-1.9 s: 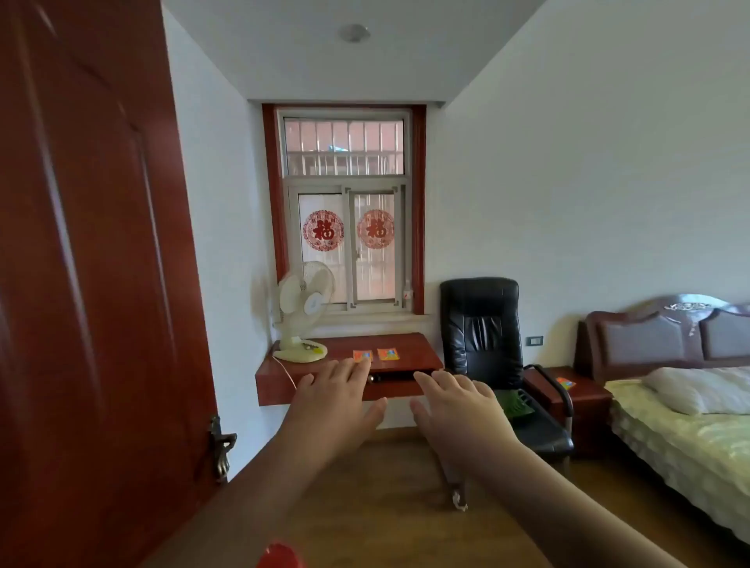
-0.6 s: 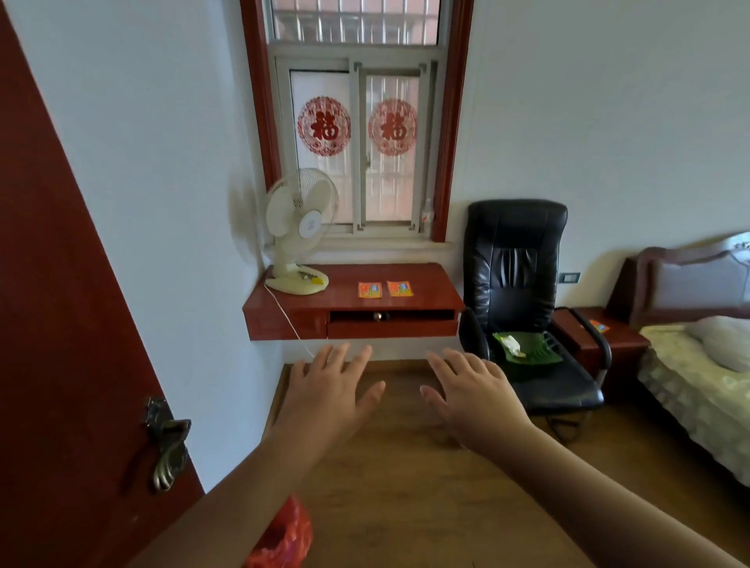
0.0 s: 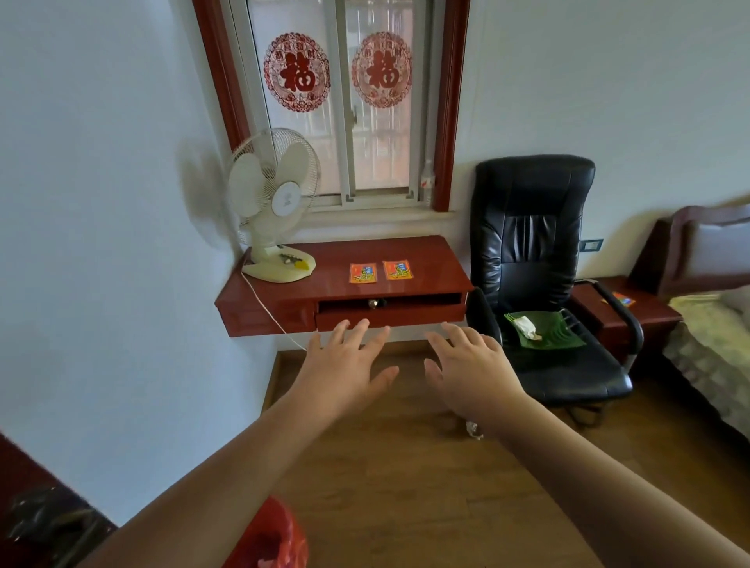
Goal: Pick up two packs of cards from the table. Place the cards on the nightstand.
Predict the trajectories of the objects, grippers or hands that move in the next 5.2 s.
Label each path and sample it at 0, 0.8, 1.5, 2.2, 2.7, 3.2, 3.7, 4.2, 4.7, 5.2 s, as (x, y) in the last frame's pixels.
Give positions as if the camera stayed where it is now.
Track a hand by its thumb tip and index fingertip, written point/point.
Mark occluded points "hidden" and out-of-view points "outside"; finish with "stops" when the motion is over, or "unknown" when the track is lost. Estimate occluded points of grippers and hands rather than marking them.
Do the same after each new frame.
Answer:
orange card pack: (363, 273) (363, 273) (363, 273) (363, 273) (363, 273) (363, 273) (364, 277) (364, 276) (363, 271) (389, 260)
orange card pack: (397, 269) (397, 269) (397, 269) (397, 269) (397, 269) (397, 269) (397, 275) (399, 273) (393, 267) (418, 264)
left hand: (396, 364)/(385, 321) (378, 281)/(369, 258) (374, 254)/(371, 246) (376, 253)/(374, 245) (361, 263)/(358, 257) (364, 272)/(349, 267) (361, 274)/(348, 275) (360, 273)/(350, 275) (361, 269)/(359, 271) (385, 256)/(389, 255)
right hand: (423, 356)/(428, 327) (391, 283)/(395, 261) (389, 255)/(394, 241) (389, 251)/(390, 241) (376, 260)/(381, 248) (392, 264)/(411, 261) (392, 270)/(415, 272) (396, 272)/(411, 269) (395, 263)/(397, 266) (422, 259)/(423, 263)

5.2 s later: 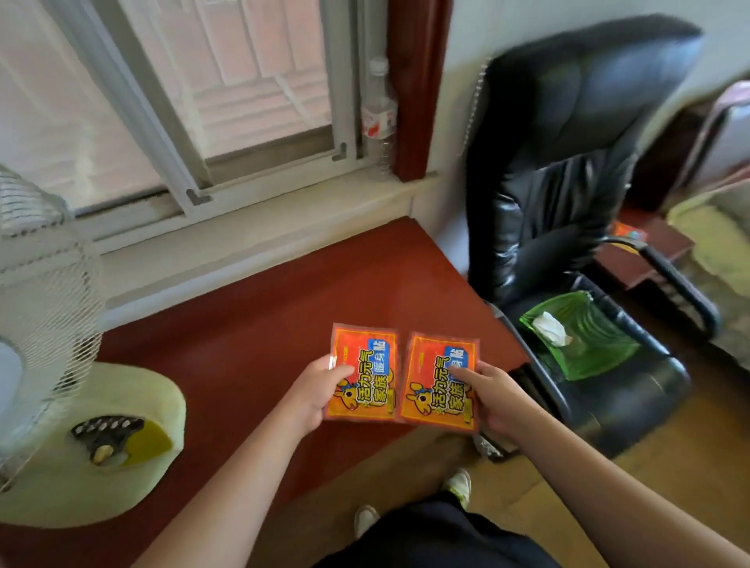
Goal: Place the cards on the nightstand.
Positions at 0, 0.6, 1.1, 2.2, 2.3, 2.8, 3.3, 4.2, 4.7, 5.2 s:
orange card pack: (363, 374) (608, 420) outside outside outside outside outside outside outside (691, 186)
orange card pack: (439, 382) (710, 480) outside outside outside outside outside outside outside (739, 176)
left hand: (352, 369)/(360, 362) (599, 402)/(613, 404) outside outside outside outside outside outside outside (685, 184)/(677, 184)
right hand: (446, 369)/(445, 368) (733, 469)/(717, 458) outside outside outside outside outside outside outside (743, 173)/(732, 173)

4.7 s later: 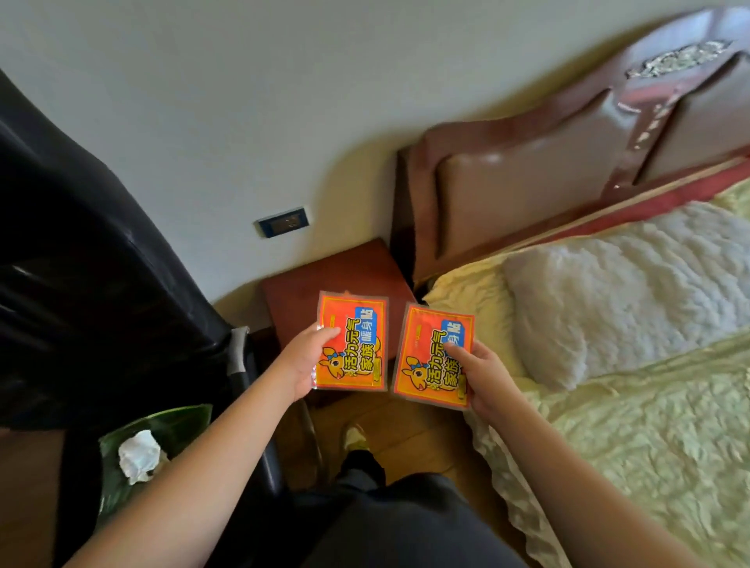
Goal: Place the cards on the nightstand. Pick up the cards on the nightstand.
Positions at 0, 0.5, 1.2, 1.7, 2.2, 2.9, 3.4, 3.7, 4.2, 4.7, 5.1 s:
orange card pack: (353, 342) (312, 299) (300, 317) (307, 345) (310, 354) (314, 342) (299, 292) (297, 282) (311, 283) (420, 315) (558, 414)
orange card pack: (434, 356) (386, 291) (346, 299) (346, 322) (351, 325) (354, 307) (370, 271) (374, 263) (403, 280) (520, 351) (671, 472)
orange card pack: (341, 321) (341, 321) (341, 321) (341, 321) (341, 321) (355, 305) (368, 277) (370, 268) (397, 284) (517, 352) hidden
left hand: (340, 327)/(349, 326) (303, 294)/(307, 289) (289, 312)/(291, 310) (296, 340)/(298, 340) (298, 352)/(301, 349) (302, 337)/(305, 337) (285, 288)/(288, 280) (282, 274)/(286, 267) (297, 271)/(306, 262) (409, 299)/(421, 294) (552, 391)/(561, 387)
right hand: (444, 345)/(440, 341) (387, 288)/(387, 282) (344, 299)/(343, 296) (339, 314)/(332, 312) (347, 323)/(336, 311) (351, 309)/(352, 304) (366, 265)/(367, 269) (375, 258)/(371, 258) (408, 272)/(404, 270) (529, 344)/(523, 331) (684, 475)/(683, 443)

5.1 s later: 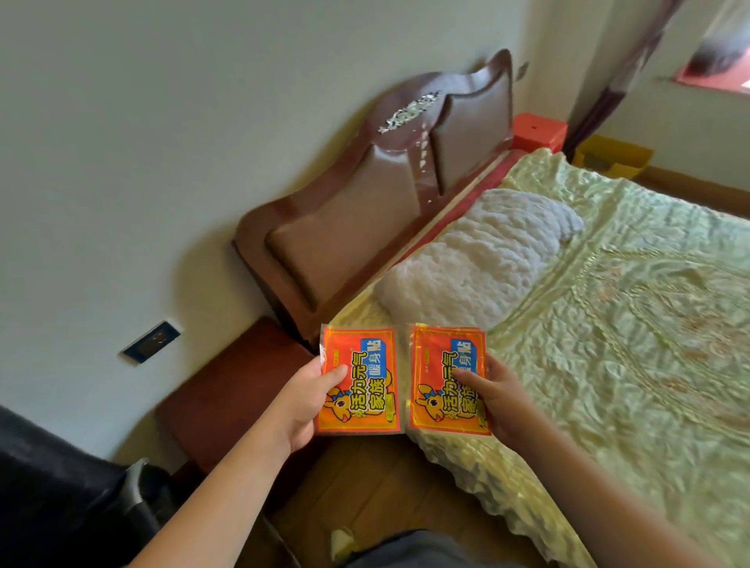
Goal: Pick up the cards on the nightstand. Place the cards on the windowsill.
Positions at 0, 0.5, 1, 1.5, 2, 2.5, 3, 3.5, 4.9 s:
orange card pack: (360, 379) (411, 423) outside outside outside hidden hidden hidden hidden
orange card pack: (449, 379) (515, 469) outside hidden hidden hidden hidden hidden hidden
left hand: (345, 365)/(357, 359) (403, 404)/(413, 401) outside/(566, 557) outside unknown
right hand: (450, 376)/(452, 355) (519, 464)/(530, 441) outside unknown

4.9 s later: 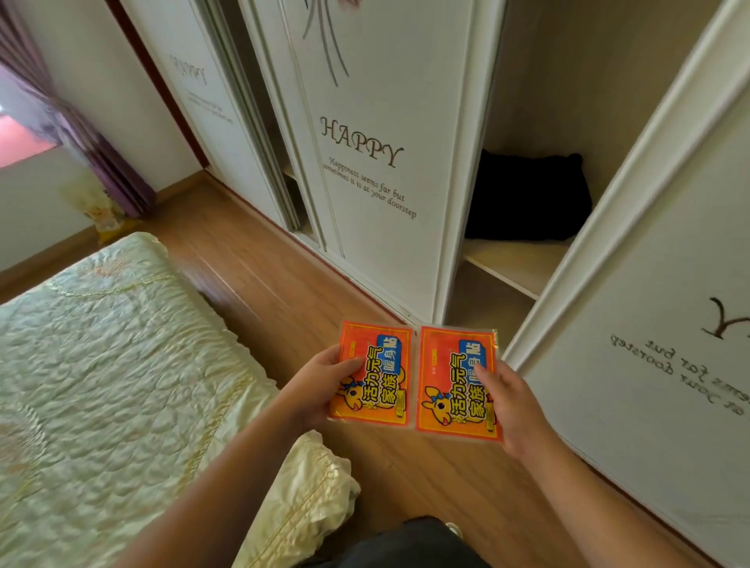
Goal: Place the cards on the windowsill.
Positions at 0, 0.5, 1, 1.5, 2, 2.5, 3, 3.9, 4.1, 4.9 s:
orange card pack: (373, 374) (316, 326) (259, 262) (226, 220) (183, 203) (130, 181) (130, 152) (71, 124) (59, 120) (33, 103)
orange card pack: (458, 383) (383, 307) (316, 243) (271, 196) (225, 179) (172, 161) (167, 130) (109, 111) (98, 108) (66, 92)
left hand: (363, 359)/(368, 352) (304, 318)/(309, 310) (248, 256)/(250, 252) (215, 215)/(217, 215) (172, 200)/(174, 199) (120, 179)/(122, 178) (121, 148)/(124, 149) (62, 122)/(64, 123) (51, 117)/(54, 118) (22, 99)/(26, 103)
right hand: (472, 363)/(461, 356) (390, 291)/(382, 287) (318, 227)/(311, 227) (272, 184)/(266, 186) (225, 168)/(221, 170) (172, 151)/(168, 153) (167, 121)/(164, 124) (107, 102)/(106, 106) (97, 98)/(96, 102) (63, 85)/(62, 88)

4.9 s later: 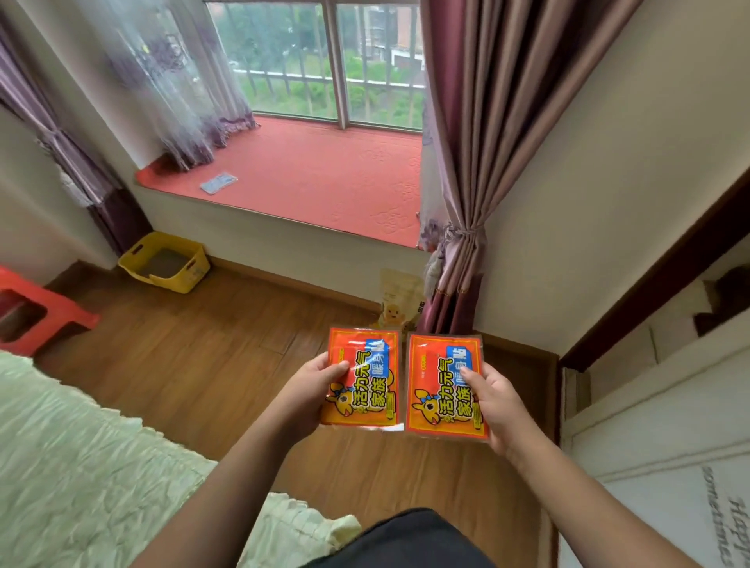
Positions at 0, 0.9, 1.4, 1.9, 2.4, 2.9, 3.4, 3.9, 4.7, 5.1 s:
orange card pack: (362, 378) (255, 250) (236, 209) (198, 192) (134, 178) (140, 156) (151, 132) (154, 123) (197, 145) (212, 171)
orange card pack: (445, 385) (320, 244) (288, 199) (242, 177) (189, 166) (185, 151) (184, 130) (179, 120) (200, 145) (214, 172)
left hand: (352, 364)/(357, 361) (244, 243)/(250, 242) (224, 204)/(230, 203) (186, 190)/(192, 189) (123, 173)/(127, 171) (131, 152)/(136, 152) (145, 126)/(150, 127) (150, 118)/(155, 117) (197, 143)/(202, 144) (208, 166)/(214, 169)
right hand: (459, 366)/(451, 363) (326, 229)/(320, 230) (290, 187)/(286, 187) (243, 166)/(238, 167) (189, 156)/(186, 156) (187, 141)/(186, 144) (185, 123)/(184, 124) (181, 116)/(180, 115) (203, 133)/(207, 139) (220, 169)/(227, 171)

